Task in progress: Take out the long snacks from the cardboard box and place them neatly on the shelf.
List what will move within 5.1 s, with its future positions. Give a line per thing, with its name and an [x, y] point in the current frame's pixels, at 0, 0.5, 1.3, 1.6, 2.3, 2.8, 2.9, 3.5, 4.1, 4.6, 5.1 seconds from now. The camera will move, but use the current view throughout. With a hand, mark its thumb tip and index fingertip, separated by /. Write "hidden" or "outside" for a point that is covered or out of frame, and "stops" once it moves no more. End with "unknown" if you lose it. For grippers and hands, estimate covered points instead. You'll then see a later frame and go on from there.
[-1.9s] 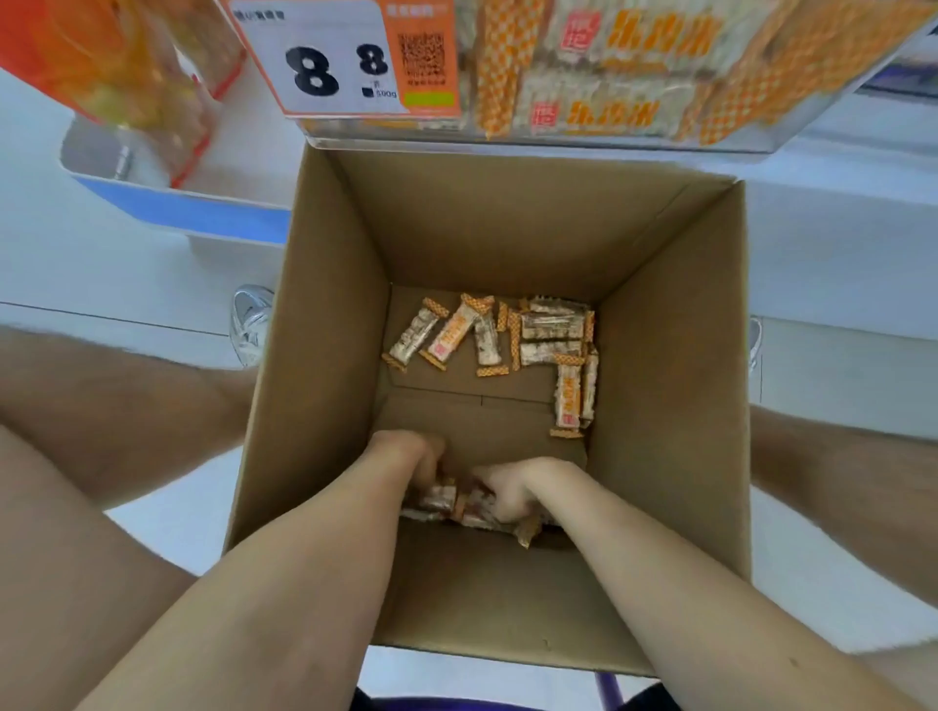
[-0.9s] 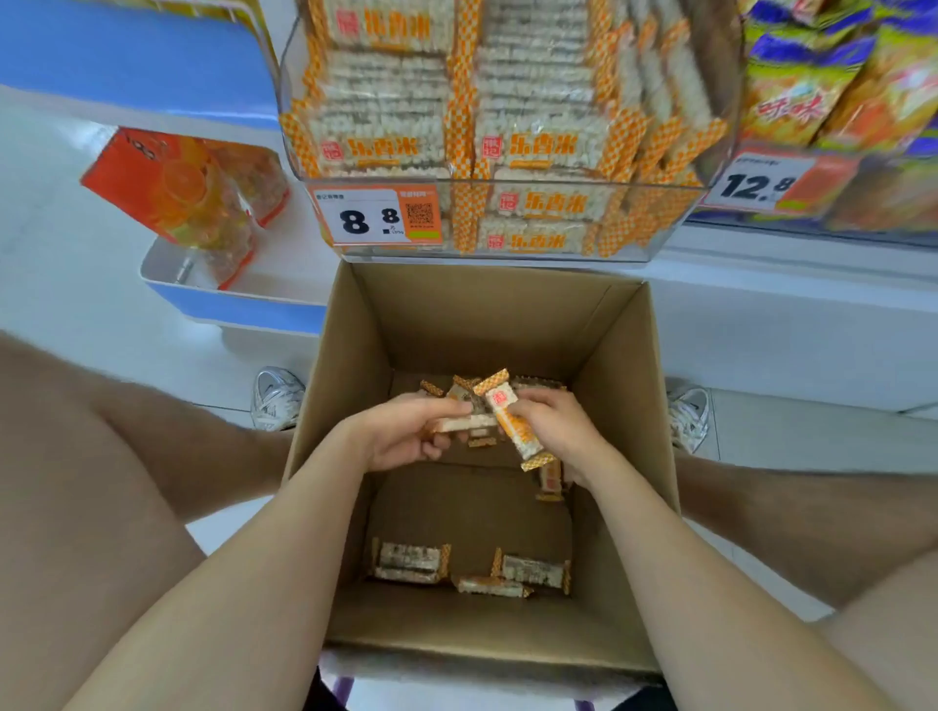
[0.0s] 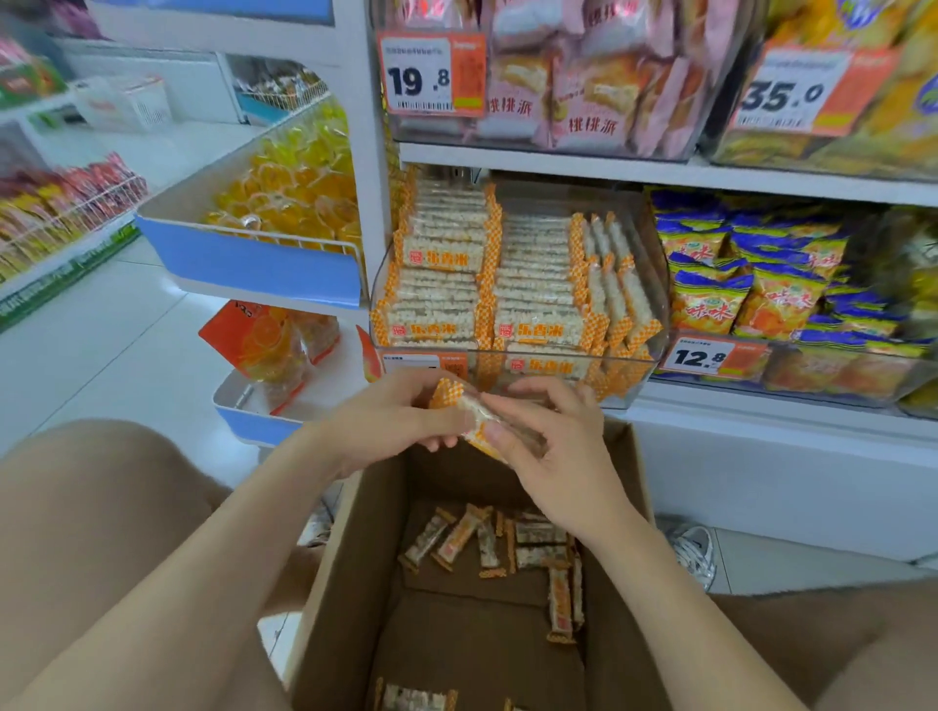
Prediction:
long rice snack bar in orange-checked wrapper: [478, 395] [479, 272] [442, 259] [448, 260] [438, 257] hidden hidden hidden hidden hidden hidden
long rice snack bar in orange-checked wrapper: [478, 422] [475, 290] [440, 272] [445, 274] [437, 275] [437, 275] [437, 275] [437, 275] [437, 275] [437, 275] hidden
long rice snack bar in orange-checked wrapper: [427, 538] [427, 538] [427, 538] [427, 538] [438, 523] [445, 513] [446, 512] [489, 557] [494, 489] [488, 410] [487, 259]
long rice snack bar in orange-checked wrapper: [460, 537] [460, 537] [460, 537] [460, 537] [460, 537] [460, 537] [474, 518] [512, 525] [559, 482] [493, 434] [482, 279]
left hand: [473, 418]/[478, 407] [417, 276]/[413, 242] [416, 307]/[408, 242] [423, 307]/[411, 241] [459, 491]/[467, 487] [470, 535]/[456, 504] [472, 545]/[458, 512] [510, 546]/[515, 526] [488, 497]/[501, 477] [505, 426]/[513, 398] [399, 296]/[385, 251]
right hand: [496, 422]/[488, 393] [508, 304]/[499, 255] [464, 259]/[452, 253] [465, 262]/[469, 228] [528, 478]/[511, 479] [519, 540]/[515, 545] [522, 537]/[514, 540] [499, 503]/[519, 489] [551, 436]/[539, 419] [524, 429]/[519, 413] [517, 291]/[516, 249]

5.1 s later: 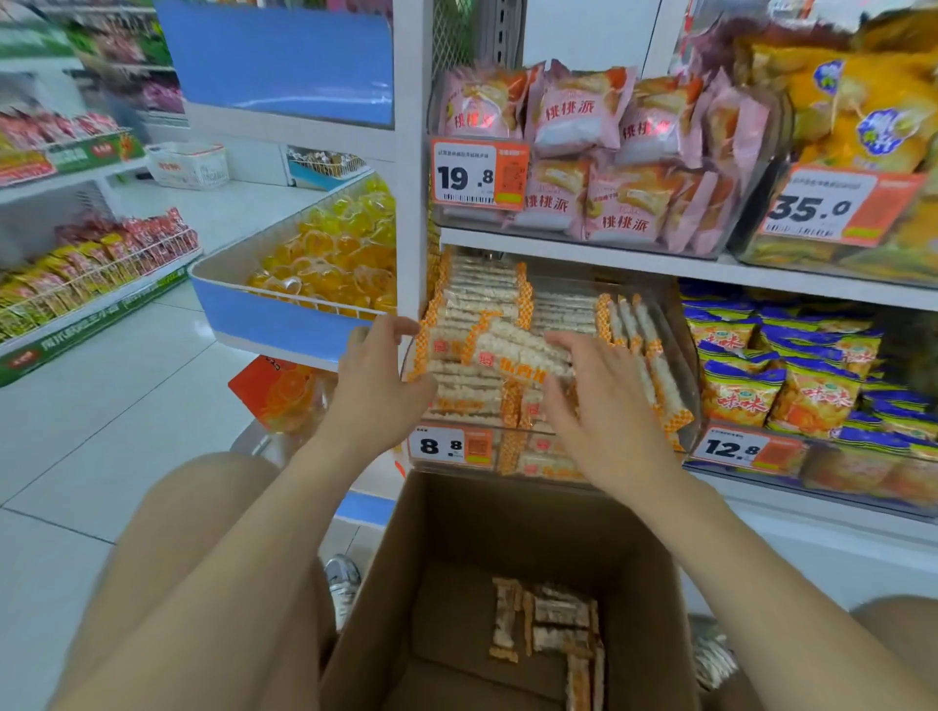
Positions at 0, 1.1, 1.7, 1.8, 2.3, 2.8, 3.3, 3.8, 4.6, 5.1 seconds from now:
long rice snack bar in orange-checked wrapper: [520, 344] [462, 356] [462, 356] hidden hidden hidden hidden hidden hidden hidden
long rice snack bar in orange-checked wrapper: [514, 362] [458, 368] stops
long rice snack bar in orange-checked wrapper: outside outside outside outside outside outside [511, 654] [523, 540] [483, 400] [451, 401]
long rice snack bar in orange-checked wrapper: outside outside outside outside outside outside [555, 615] [532, 554] [490, 423] [459, 432]
left hand: [431, 372]/[421, 328] [427, 398]/[437, 334] outside outside outside outside [492, 678]/[505, 641] [519, 561]/[525, 527] [395, 390]/[419, 371] [419, 390]/[426, 376]
right hand: [548, 377]/[549, 335] [509, 401]/[496, 397] outside outside outside outside [550, 648]/[565, 609] [544, 592]/[530, 528] [527, 419]/[515, 385] [507, 435]/[483, 378]

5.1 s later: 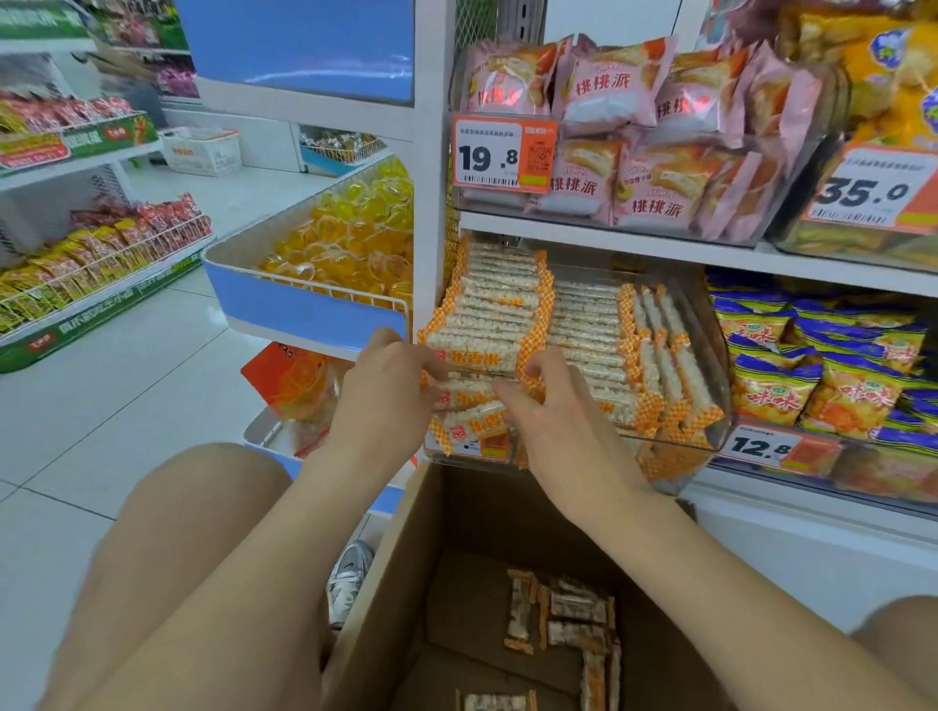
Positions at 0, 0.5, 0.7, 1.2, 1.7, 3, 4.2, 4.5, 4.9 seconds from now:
long rice snack bar in orange-checked wrapper: [476, 424] [528, 453] [535, 456] [549, 465] [544, 452] [577, 363] [590, 277] [577, 276] [582, 277]
left hand: [436, 380]/[443, 366] [441, 382]/[444, 369] [463, 388]/[448, 367] [462, 386]/[450, 372] [457, 382]/[452, 361] [560, 367]/[560, 318] [567, 342]/[537, 288] [568, 348]/[537, 299] [570, 342]/[538, 297]
right hand: [526, 428]/[503, 368] [555, 436]/[519, 370] [561, 438]/[523, 366] [572, 456]/[524, 367] [570, 419]/[543, 381] [609, 370]/[589, 321] [613, 309]/[602, 257] [608, 302]/[587, 255] [602, 301]/[607, 255]

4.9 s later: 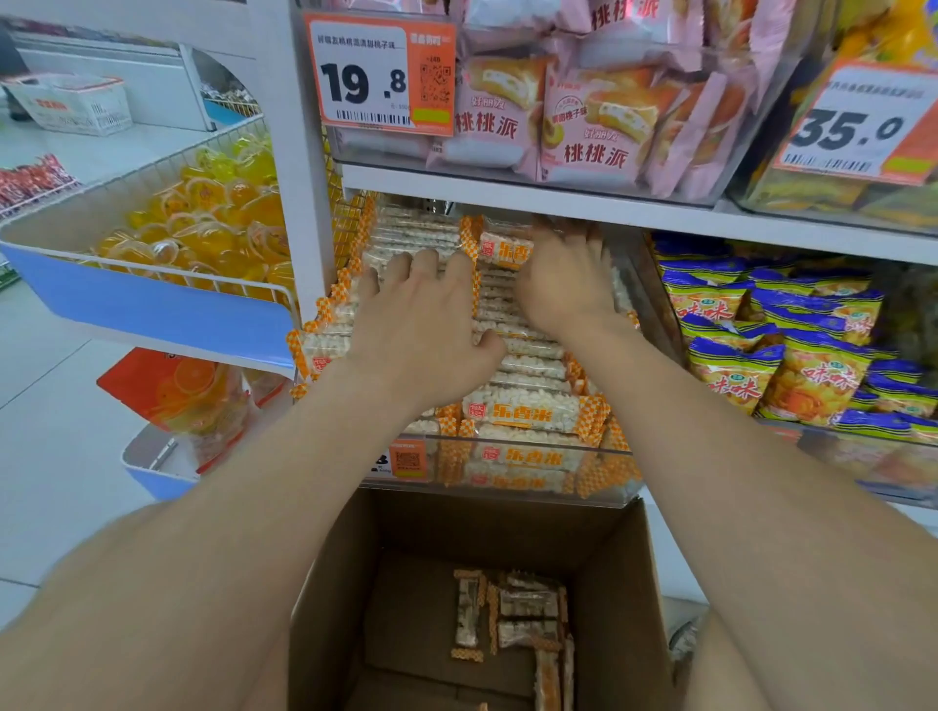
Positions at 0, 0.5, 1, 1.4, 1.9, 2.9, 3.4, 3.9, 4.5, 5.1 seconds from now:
long rice snack bar in orange-checked wrapper: outside outside outside outside outside [488, 658] [501, 573] [566, 320] [522, 263] [524, 275]
long rice snack bar in orange-checked wrapper: [547, 680] [547, 680] [547, 680] [547, 680] [533, 698] [524, 605] [522, 623] [556, 308] [523, 247] [529, 258]
left hand: [496, 334]/[456, 277] [502, 416]/[498, 406] [468, 668]/[467, 655] outside/[458, 696] outside [474, 670]/[494, 563] [506, 610]/[503, 495] [503, 344]/[470, 270] [480, 357]/[447, 288] [486, 386]/[475, 357]
right hand: [537, 277]/[542, 221] [581, 378]/[549, 381] [542, 661]/[544, 656] outside/[533, 690] outside [531, 610]/[520, 596] [526, 569]/[507, 515] [593, 342]/[581, 303] [557, 305]/[533, 238] [562, 336]/[548, 321]

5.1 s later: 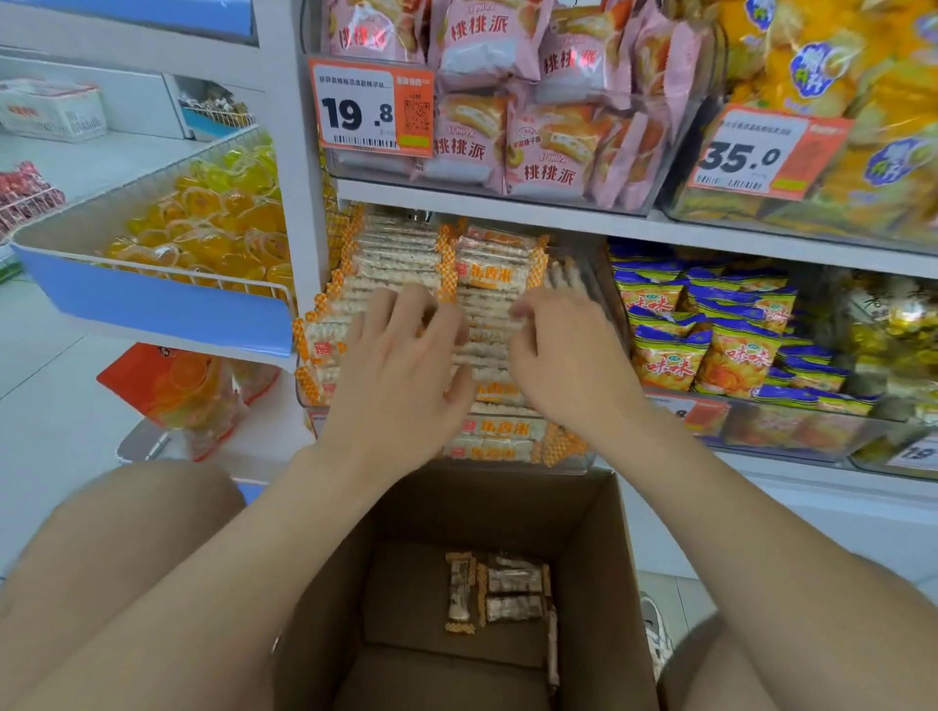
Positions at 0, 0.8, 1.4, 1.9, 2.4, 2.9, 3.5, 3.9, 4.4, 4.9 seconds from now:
long rice snack bar in orange-checked wrapper: outside outside [492, 611] [470, 600] [461, 602] [455, 584] [493, 509] [502, 414] [511, 281] [494, 281]
long rice snack bar in orange-checked wrapper: [553, 647] [553, 647] [553, 647] [541, 624] [533, 611] [496, 571] [505, 513] [482, 422] [508, 293] [490, 295]
left hand: [462, 365]/[453, 341] outside [478, 616]/[468, 601] [450, 593]/[465, 613] [442, 600]/[452, 604] [440, 588]/[458, 577] [507, 587]/[501, 532] [519, 453]/[520, 422] [464, 342]/[417, 284] [479, 327]/[452, 296]
right hand: [525, 323]/[514, 312] [556, 643]/[547, 649] [543, 672]/[536, 669] [499, 681]/[507, 668] [522, 652]/[522, 640] [502, 572]/[517, 539] [516, 543]/[516, 503] [520, 452]/[519, 388] [537, 310]/[546, 272] [510, 290]/[504, 256]

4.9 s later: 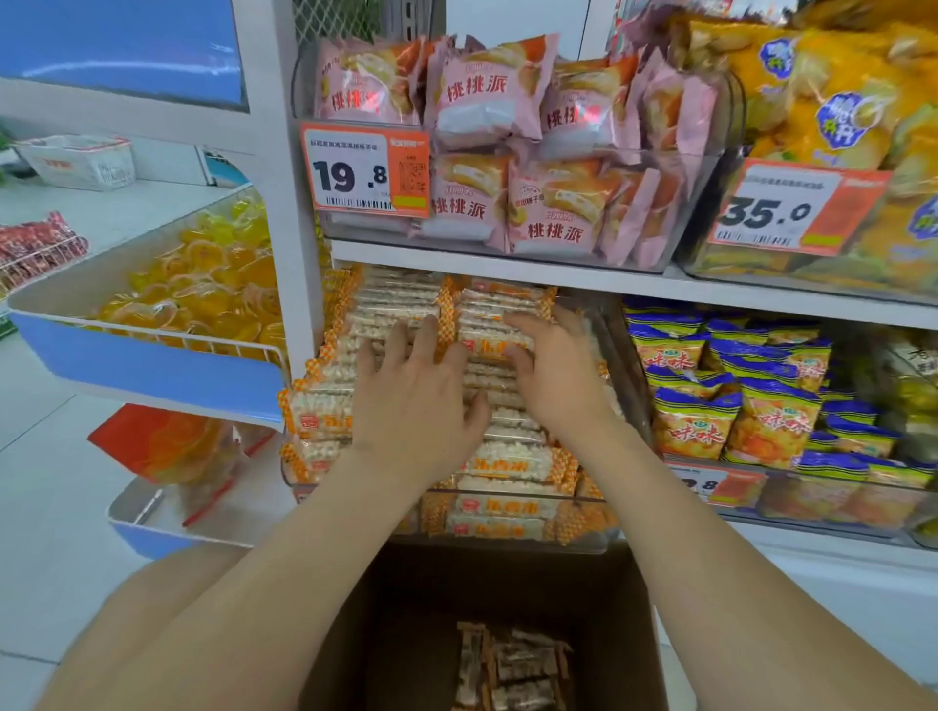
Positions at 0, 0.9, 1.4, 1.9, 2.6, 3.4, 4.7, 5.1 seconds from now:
long rice snack bar in orange-checked wrapper: [471, 667] [471, 667] [471, 667] [466, 663] [437, 659] [462, 599] [494, 353] [483, 356]
long rice snack bar in orange-checked wrapper: [525, 695] [525, 695] [525, 695] [522, 693] [506, 680] [481, 623] [493, 372] [481, 376]
left hand: [482, 391]/[453, 355] [488, 572]/[482, 573] outside/[459, 694] outside/[471, 686] [423, 659]/[428, 646] [439, 601]/[468, 597] [474, 404]/[430, 328] [465, 397]/[438, 311]
right hand: [516, 346]/[509, 310] [533, 550]/[506, 568] outside/[532, 703] outside/[505, 709] [504, 695]/[498, 686] [486, 621]/[472, 588] [542, 389]/[518, 321] [504, 376]/[505, 317]

